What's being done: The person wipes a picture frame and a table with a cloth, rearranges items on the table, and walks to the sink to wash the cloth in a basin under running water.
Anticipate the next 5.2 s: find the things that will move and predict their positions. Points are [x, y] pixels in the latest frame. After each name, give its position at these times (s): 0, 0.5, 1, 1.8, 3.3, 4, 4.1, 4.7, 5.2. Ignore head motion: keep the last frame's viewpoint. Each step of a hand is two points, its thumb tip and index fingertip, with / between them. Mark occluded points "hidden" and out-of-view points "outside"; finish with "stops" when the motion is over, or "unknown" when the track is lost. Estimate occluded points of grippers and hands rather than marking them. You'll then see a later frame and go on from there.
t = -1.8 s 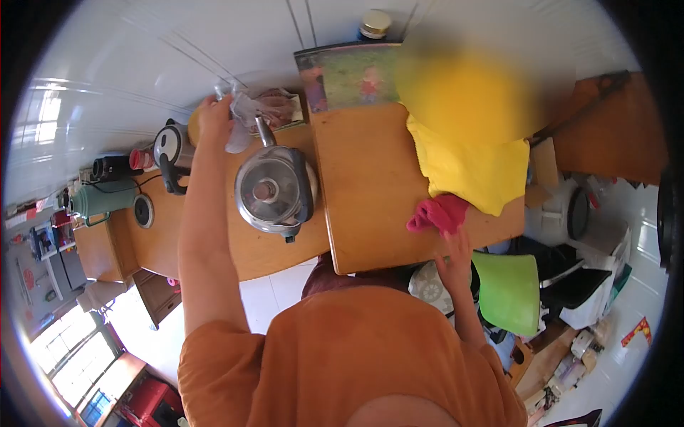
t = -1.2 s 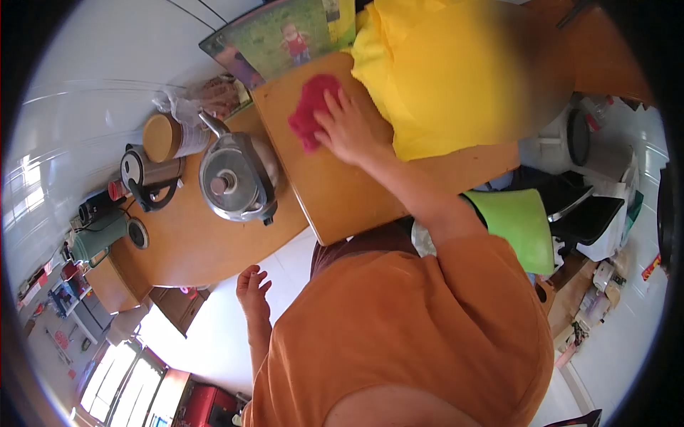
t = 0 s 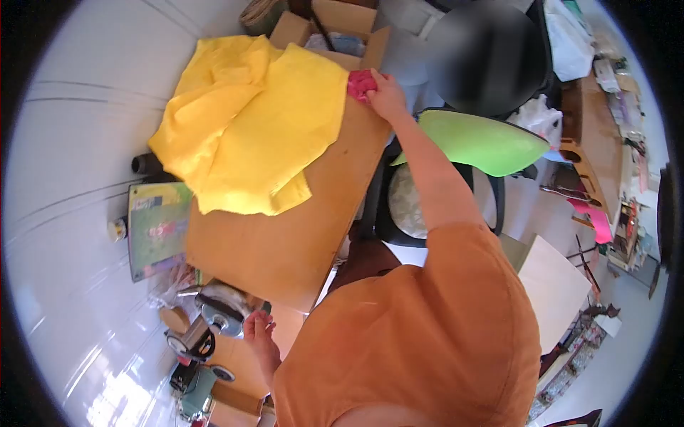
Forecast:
pink cleaning cloth: [361, 85] [358, 154] [294, 324] [272, 305] outside outside outside outside outside
left hand: [257, 319]/[257, 315] [267, 355]/[267, 350] [276, 396]/[275, 392] [342, 409]/[342, 406] [401, 423]/[401, 421] outside outside outside outside
right hand: [371, 92]/[376, 74] [360, 175]/[365, 152] [312, 332]/[301, 323] [283, 305]/[269, 297] outside outside outside outside outside

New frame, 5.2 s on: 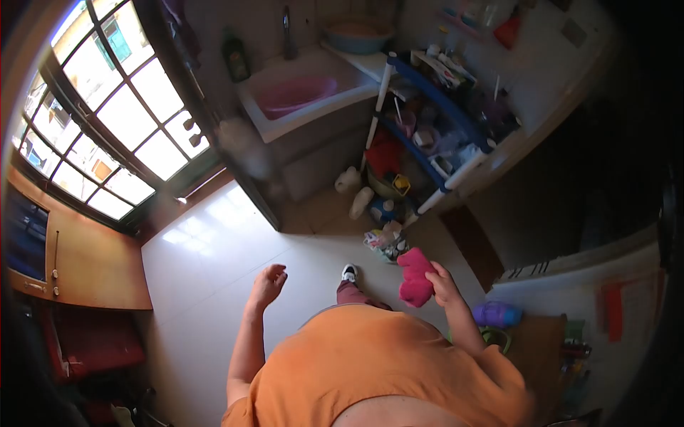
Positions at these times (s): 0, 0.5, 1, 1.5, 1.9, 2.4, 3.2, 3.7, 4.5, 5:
pink cleaning cloth: [415, 276] [318, 43] [287, 76] [290, 80] [302, 98] [304, 73] [312, 93] [297, 71] [305, 72] [300, 80]
left hand: [285, 275]/[283, 269] [274, 187]/[274, 185] [274, 99]/[276, 90] [290, 93]/[292, 84] [293, 102]/[288, 104] [308, 75]/[307, 78] [313, 100]/[314, 99] [313, 65]/[312, 66] [326, 70]/[324, 70] [294, 73]/[290, 76]
right hand: [426, 272]/[421, 261] [317, 53]/[318, 42] [306, 79]/[308, 76] [302, 103]/[297, 98] [313, 97]/[318, 102] [307, 78]/[299, 83] [314, 87]/[312, 95] [302, 73]/[297, 79] [307, 67]/[302, 72] [310, 77]/[309, 78]

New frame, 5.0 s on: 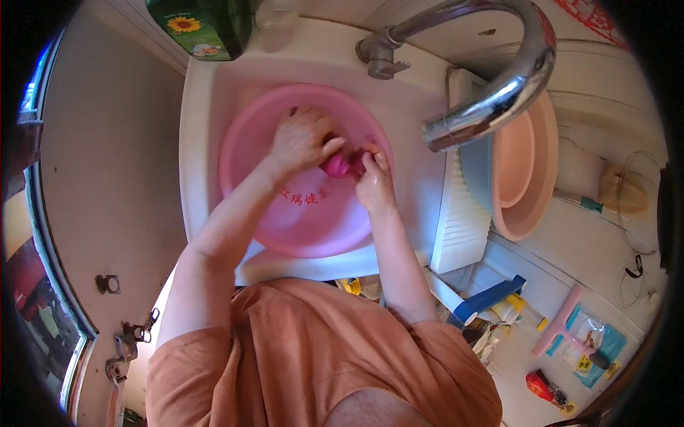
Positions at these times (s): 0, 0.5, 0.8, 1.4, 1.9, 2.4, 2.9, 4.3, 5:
pink cleaning cloth: [339, 162] [356, 160] [363, 170] [312, 166] [312, 166] [312, 166] [312, 166] [346, 164] [345, 171]
left hand: [340, 139]/[329, 132] [357, 191]/[358, 181] [384, 203]/[381, 197] [285, 40]/outside [286, 5]/outside [301, 10]/outside [298, 48]/[317, 11] [347, 132]/[345, 129] [365, 146]/[358, 142]
right hand: [366, 153]/[365, 139] [371, 143]/[353, 145] [369, 150]/[342, 148] [335, 145]/[333, 145] outside outside [381, 114]/[354, 105] [359, 151]/[345, 158] [348, 142]/[333, 144]

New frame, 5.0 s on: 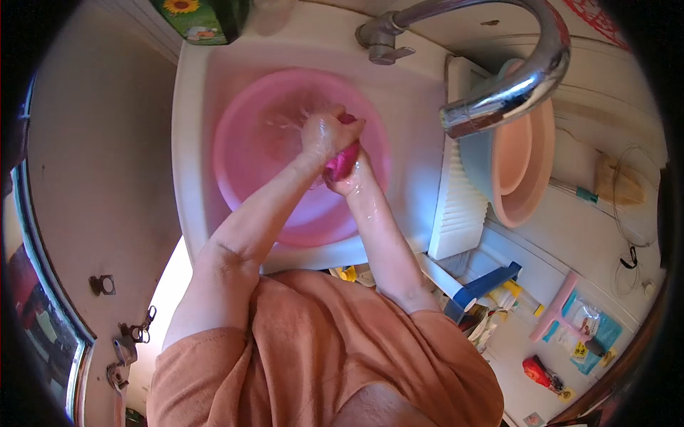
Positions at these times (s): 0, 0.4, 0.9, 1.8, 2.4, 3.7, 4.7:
pink cleaning cloth: [343, 157] [337, 144] [320, 125] [315, 127] [346, 146] [358, 138] [352, 166]
left hand: [364, 132]/[357, 128] [338, 103]/[327, 105] [328, 140]/[327, 142] [284, 107]/[278, 84] [370, 158]/[361, 157] [363, 149]/[358, 145] [367, 137]/[361, 140]
right hand: [346, 128]/[331, 129] [355, 127]/[340, 125] [349, 126]/[339, 129] [366, 127]/[367, 125] [352, 130]/[329, 126] [362, 130]/[341, 126] [355, 133]/[332, 132]

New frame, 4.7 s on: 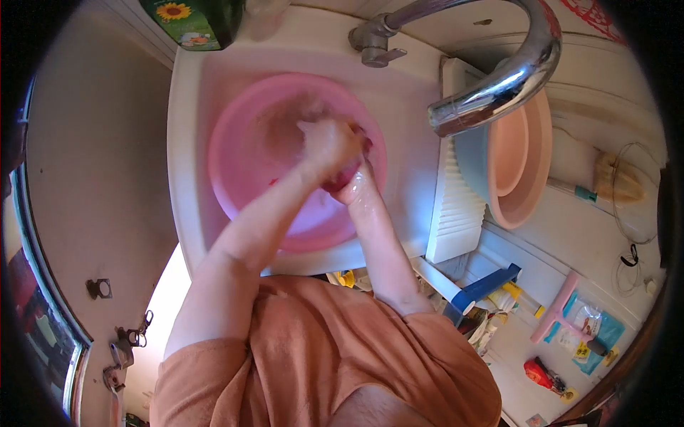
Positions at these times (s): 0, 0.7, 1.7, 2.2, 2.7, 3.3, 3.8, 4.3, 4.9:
pink cleaning cloth: [346, 170] [323, 129] [322, 129] [359, 167] [345, 152] [348, 157] [354, 141] [325, 138] [342, 165]
left hand: [361, 141]/[355, 144] [311, 123]/[311, 120] [313, 132]/[309, 131] [377, 204]/[376, 202] [354, 117]/[344, 112] [350, 175]/[349, 164] [364, 140]/[354, 141] [312, 114]/[297, 107] [369, 208]/[365, 206]
right hand: [349, 137]/[326, 137] [356, 139]/[342, 140] [353, 143]/[341, 144] [361, 149]/[344, 140] [364, 134]/[349, 124] [357, 133]/[342, 136] [358, 136]/[338, 132] [385, 137]/[366, 132] [370, 145]/[348, 138]

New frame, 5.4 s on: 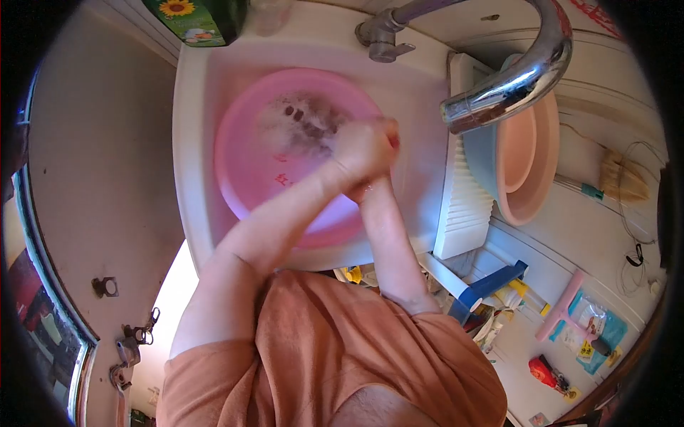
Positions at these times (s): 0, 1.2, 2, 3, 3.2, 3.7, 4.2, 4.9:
pink cleaning cloth: [389, 140] [394, 145] [348, 152] [359, 149] [341, 131] [344, 145] [345, 148] [340, 146]
left hand: [390, 144]/[388, 145] [396, 156]/[389, 152] [351, 173]/[353, 168] [370, 153]/[364, 155] [329, 106]/[319, 95] [346, 161]/[352, 154] [355, 155]/[356, 150] [322, 136]/[318, 124]
right hand: [369, 129]/[347, 123] [372, 126]/[354, 118] [361, 127]/[343, 120] [362, 135]/[346, 136] [380, 127]/[361, 123] [358, 137]/[338, 140] [337, 143]/[326, 143] [364, 144]/[359, 150]

